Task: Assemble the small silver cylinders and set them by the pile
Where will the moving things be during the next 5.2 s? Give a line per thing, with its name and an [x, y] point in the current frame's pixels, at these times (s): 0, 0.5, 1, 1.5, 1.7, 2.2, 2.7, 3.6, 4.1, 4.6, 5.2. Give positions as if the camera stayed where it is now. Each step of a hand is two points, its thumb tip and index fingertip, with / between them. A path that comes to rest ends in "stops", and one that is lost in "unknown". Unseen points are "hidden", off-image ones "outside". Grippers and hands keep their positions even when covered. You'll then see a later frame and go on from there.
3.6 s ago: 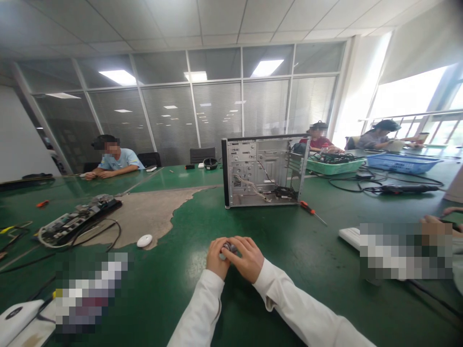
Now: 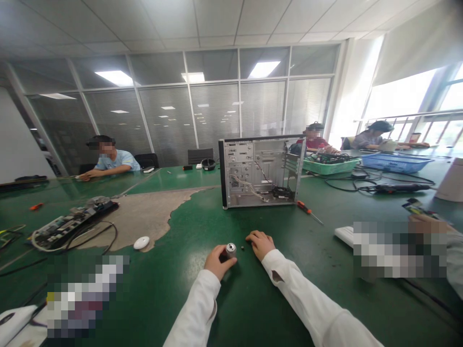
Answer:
small silver cylinder: [230, 251] [230, 251] [231, 254] [311, 277] [385, 294] [411, 295] stops
tiny dark insert: [242, 249] [242, 249] [242, 249] [242, 249] [242, 249] [242, 249] [241, 253] [414, 276] [409, 274] hidden hidden
right hand: [255, 244]/[246, 241] [255, 243]/[247, 238] [233, 262]/[227, 246] [310, 286]/[304, 266] [371, 291]/[384, 271] [311, 281]/[299, 262] [246, 253]/[240, 256] [417, 281]/[418, 273] [413, 280]/[412, 272] [407, 280]/[413, 275] [362, 266]/[352, 258]

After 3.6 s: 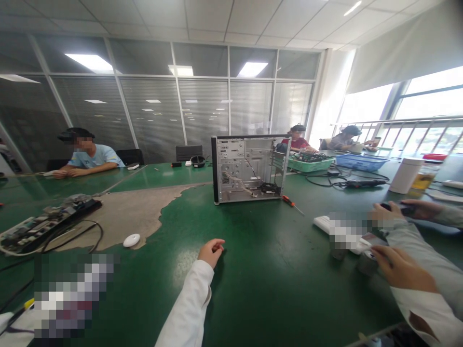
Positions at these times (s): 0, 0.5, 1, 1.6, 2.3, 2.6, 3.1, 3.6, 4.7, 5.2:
small silver cylinder: [338, 250] [338, 250] [338, 250] [338, 250] [224, 245] [224, 243] [226, 243] [228, 241] [229, 234] [229, 233]
left hand: [220, 252]/[225, 243] [220, 251]/[225, 243] [220, 251]/[225, 243] [220, 251]/[225, 244] [217, 253]/[222, 240] [216, 252]/[223, 241] [223, 256]/[224, 240] [226, 253]/[225, 243] [226, 243]/[222, 237] [226, 240]/[223, 240]
right hand: [373, 254]/[374, 249] [371, 253]/[370, 248] [367, 253]/[371, 249] [335, 247]/[327, 241] [225, 255]/[222, 233] [229, 252]/[222, 238] [232, 249]/[226, 237] [230, 241]/[233, 231] [235, 237]/[237, 230] [236, 238]/[238, 230]

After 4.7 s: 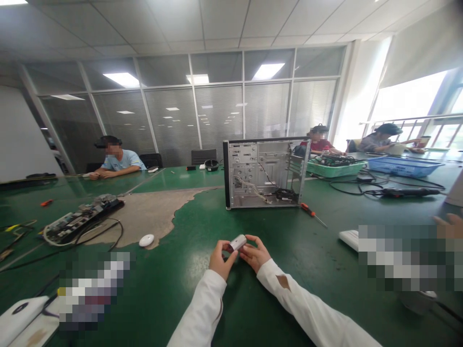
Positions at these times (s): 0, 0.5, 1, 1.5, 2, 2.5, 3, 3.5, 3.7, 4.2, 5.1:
left hand: [235, 252]/[231, 245] [235, 249]/[232, 248] [230, 243]/[230, 254] [239, 254]/[235, 249] [237, 258]/[240, 248] [239, 256]/[241, 240] [242, 256]/[241, 244] [243, 257]/[241, 245] [242, 256]/[241, 245] [240, 256]/[236, 241] [235, 261]/[236, 247]
right hand: [245, 247]/[248, 238] [246, 247]/[249, 239] [245, 248]/[247, 239] [246, 246]/[248, 242] [246, 244]/[248, 242] [246, 242]/[243, 244] [244, 244]/[239, 248] [244, 244]/[238, 249] [244, 243]/[239, 248] [247, 242]/[253, 238] [244, 258]/[242, 236]

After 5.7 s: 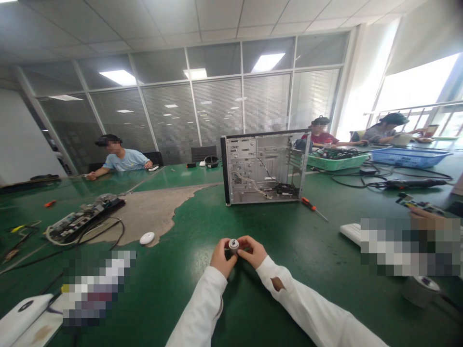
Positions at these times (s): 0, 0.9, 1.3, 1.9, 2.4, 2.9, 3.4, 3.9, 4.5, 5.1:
small silver cylinder: [234, 247] [231, 248] [231, 246] [230, 247] [230, 246] [231, 247] [230, 247] [231, 247] [257, 262] [334, 283]
tiny dark insert: [234, 243] [235, 235] [247, 245] stops
left hand: [235, 257]/[233, 243] [234, 258]/[233, 243] [233, 256]/[231, 242] [234, 256]/[232, 243] [234, 256]/[232, 243] [233, 256]/[231, 243] [234, 256]/[232, 243] [234, 257]/[232, 244] [234, 262]/[240, 254] [234, 257]/[239, 251]
right hand: [240, 253]/[237, 244] [239, 235]/[237, 235] [251, 245]/[249, 244] [264, 245]/[253, 240] [262, 244]/[253, 240] [262, 244]/[253, 240] [262, 244]/[253, 240] [255, 243]/[246, 234] [255, 270]/[249, 254] unknown

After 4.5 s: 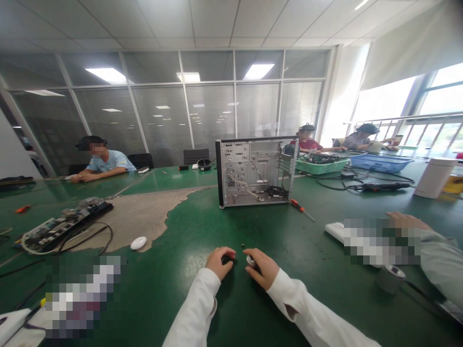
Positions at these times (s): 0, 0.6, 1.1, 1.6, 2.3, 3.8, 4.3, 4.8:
small silver cylinder: [252, 261] [319, 274] [403, 291] stops
tiny dark insert: [242, 245] [242, 245] [242, 245] [239, 244] [387, 269] hidden hidden hidden

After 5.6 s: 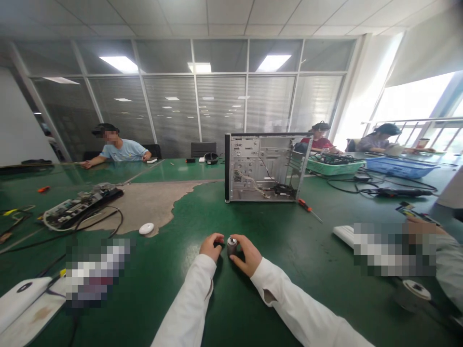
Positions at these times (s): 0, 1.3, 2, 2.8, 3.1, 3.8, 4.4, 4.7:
tiny dark insert: [231, 240] [237, 238] [231, 242] [233, 231] [235, 229] hidden hidden hidden
left hand: [217, 248]/[224, 239] [232, 253]/[230, 243] [232, 254]/[230, 242] [233, 254]/[236, 240] [238, 254]/[236, 240] [232, 244]/[232, 239] [230, 239]/[236, 245] [234, 242]/[236, 247]
right hand: [235, 258]/[231, 238] [234, 247]/[238, 232] [233, 252]/[233, 233] [239, 244]/[234, 230] [238, 244]/[238, 228] [237, 244]/[238, 228] [238, 240]/[241, 233] [242, 235]/[243, 236]

